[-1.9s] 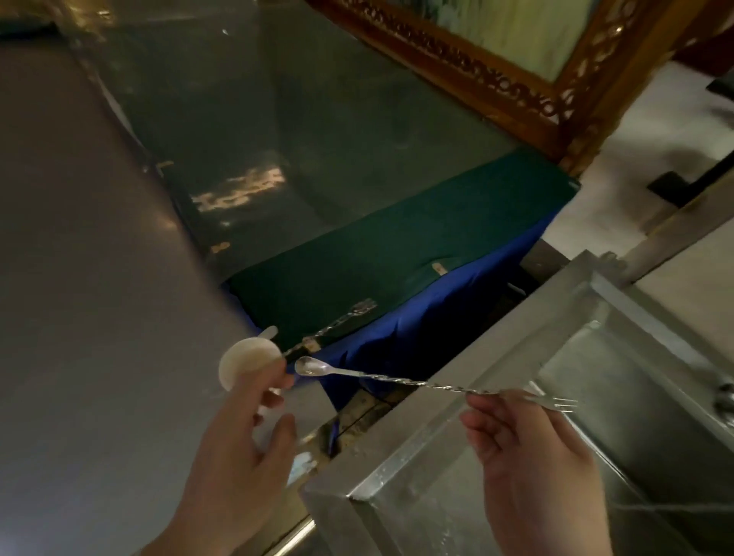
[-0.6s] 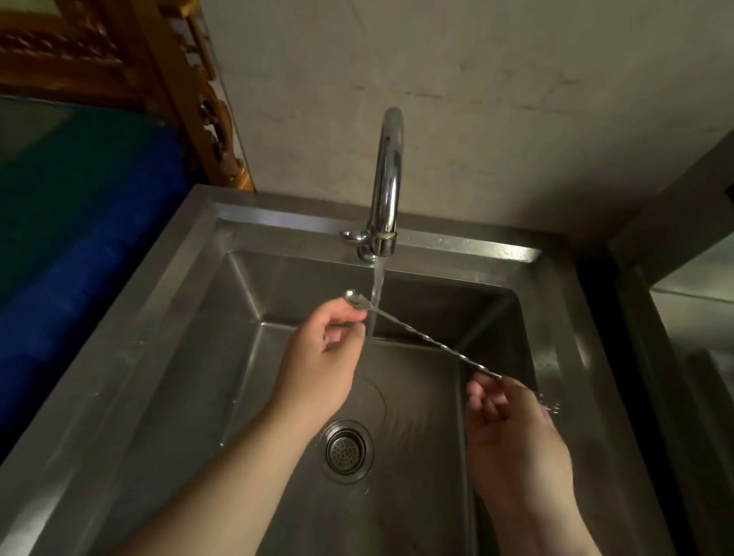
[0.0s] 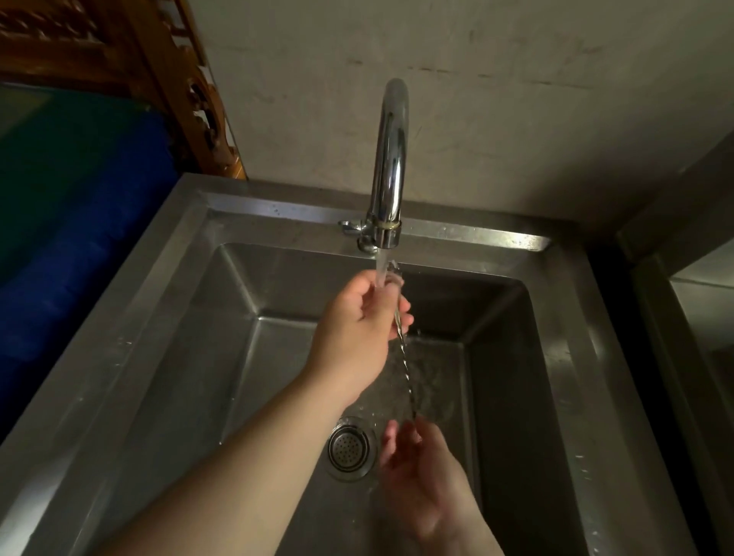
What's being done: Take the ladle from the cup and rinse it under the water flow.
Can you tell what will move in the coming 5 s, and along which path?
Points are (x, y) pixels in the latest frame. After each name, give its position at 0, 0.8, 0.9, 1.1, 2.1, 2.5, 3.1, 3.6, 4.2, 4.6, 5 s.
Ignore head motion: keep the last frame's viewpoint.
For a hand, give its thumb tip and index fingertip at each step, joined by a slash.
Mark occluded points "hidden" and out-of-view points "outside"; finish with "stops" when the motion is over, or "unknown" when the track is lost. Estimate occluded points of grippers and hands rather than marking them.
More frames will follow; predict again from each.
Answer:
twisted metal bar spoon with fork end: (407, 367) (383, 353) (376, 348) (378, 339) (344, 313) (361, 344) (412, 367) (391, 421) (399, 457) (399, 454) (396, 441)
left hand: (395, 284)/(409, 286) (388, 272)/(401, 271) (386, 266)/(398, 270) (386, 271)/(406, 274) (303, 313)/(311, 313) (364, 352)/(371, 354) (345, 299)/(357, 301) (357, 273)/(368, 275) (326, 336)/(318, 307) (271, 372)/(250, 336) (263, 363)/(239, 328)
right hand: (411, 415)/(405, 426) (380, 297)/(360, 323) (377, 303)/(357, 326) (370, 292)/(349, 308) (373, 292)/(376, 305) (359, 265)/(358, 294) (459, 408)/(453, 417) (405, 491)/(403, 495) (399, 497)/(394, 495) (401, 502)/(411, 481) (387, 512)/(405, 478)

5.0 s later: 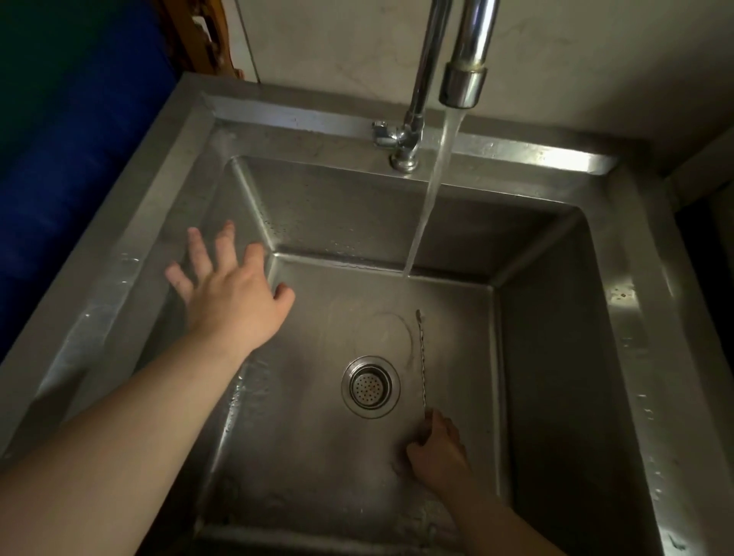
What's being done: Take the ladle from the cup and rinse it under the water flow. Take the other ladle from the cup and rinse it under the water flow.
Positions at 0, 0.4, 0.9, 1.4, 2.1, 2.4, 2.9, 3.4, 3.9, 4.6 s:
twisted metal bar spoon with fork end: hidden hidden hidden hidden hidden hidden outside (420, 314) (553, 307) (447, 277)
left hand: (285, 292)/(258, 254) (137, 229)/(133, 203) unknown
right hand: (412, 447)/(429, 417) (327, 432)/(325, 408) outside outside outside outside outside (510, 296)/(487, 309) (564, 332)/(561, 332) (433, 278)/(417, 285)

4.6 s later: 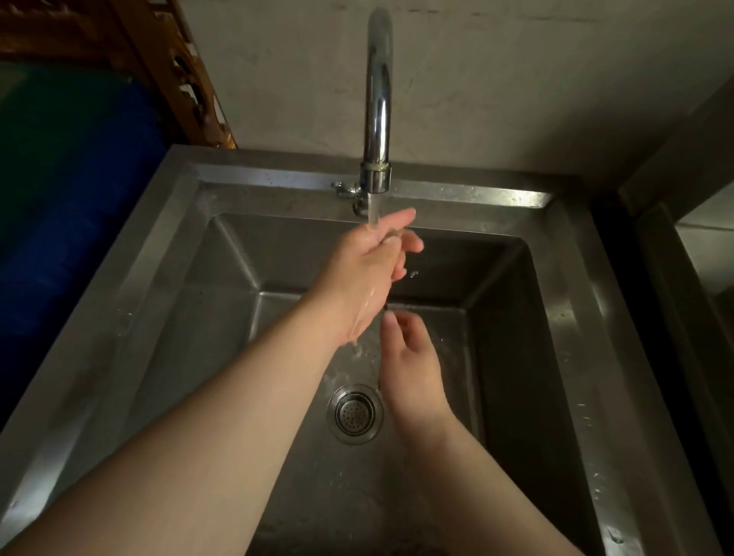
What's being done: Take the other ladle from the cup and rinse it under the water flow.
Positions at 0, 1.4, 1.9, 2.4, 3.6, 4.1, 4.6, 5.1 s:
twisted metal bar spoon with fork end: (388, 315) (376, 296) (369, 284) (377, 291) (393, 352) (427, 401) (424, 406) (398, 383)
left hand: (395, 242)/(416, 214) (374, 242)/(389, 238) (359, 241)/(371, 241) (378, 272)/(381, 263) (235, 337)/(205, 298) (235, 344)/(207, 319) (239, 345)/(205, 324) (239, 344)/(205, 327)
right hand: (386, 313)/(375, 319) (378, 298)/(359, 314) (388, 340)/(371, 349) (384, 343)/(377, 350) (408, 386)/(405, 381) (430, 440)/(427, 434) (430, 449)/(428, 456) (343, 353)/(339, 325)

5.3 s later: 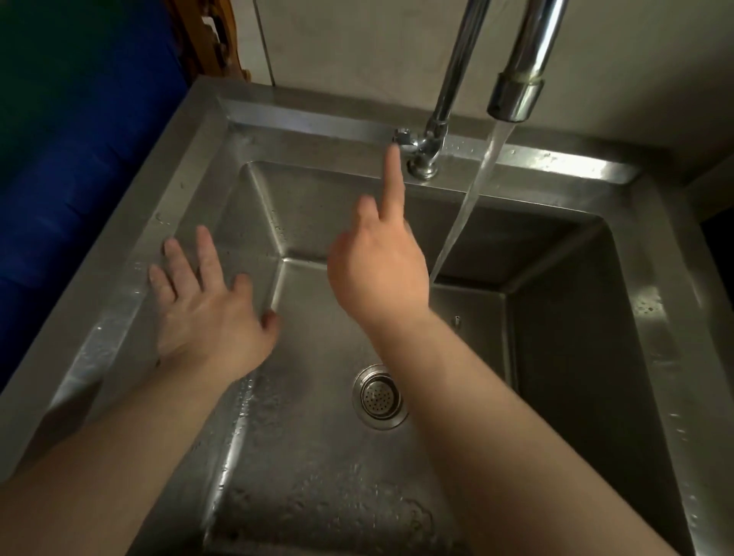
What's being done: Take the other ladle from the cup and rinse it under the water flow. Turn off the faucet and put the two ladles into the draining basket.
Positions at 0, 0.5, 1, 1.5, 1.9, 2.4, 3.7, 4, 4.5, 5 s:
twisted metal bar spoon with fork end: (440, 393) (440, 393) (440, 393) (440, 393) (440, 393) (438, 385) (398, 374) (407, 352) hidden hidden
twisted metal bar spoon with fork end: (458, 326) (458, 326) (458, 326) (458, 326) (458, 326) (465, 388) (454, 391) (503, 372) hidden hidden
left hand: (269, 314)/(231, 291) (269, 313)/(232, 291) (270, 315)/(233, 291) (270, 313)/(233, 289) (300, 313)/(276, 273) (434, 405)/(426, 413) (392, 400)/(388, 400) (389, 394)/(382, 395) outside unknown
right hand: (350, 240)/(353, 223) (369, 212)/(369, 177) (371, 227)/(370, 205) (373, 245)/(370, 228) (453, 366)/(454, 344) (457, 403)/(460, 403) (440, 412)/(444, 416) (456, 394)/(456, 396) outside unknown

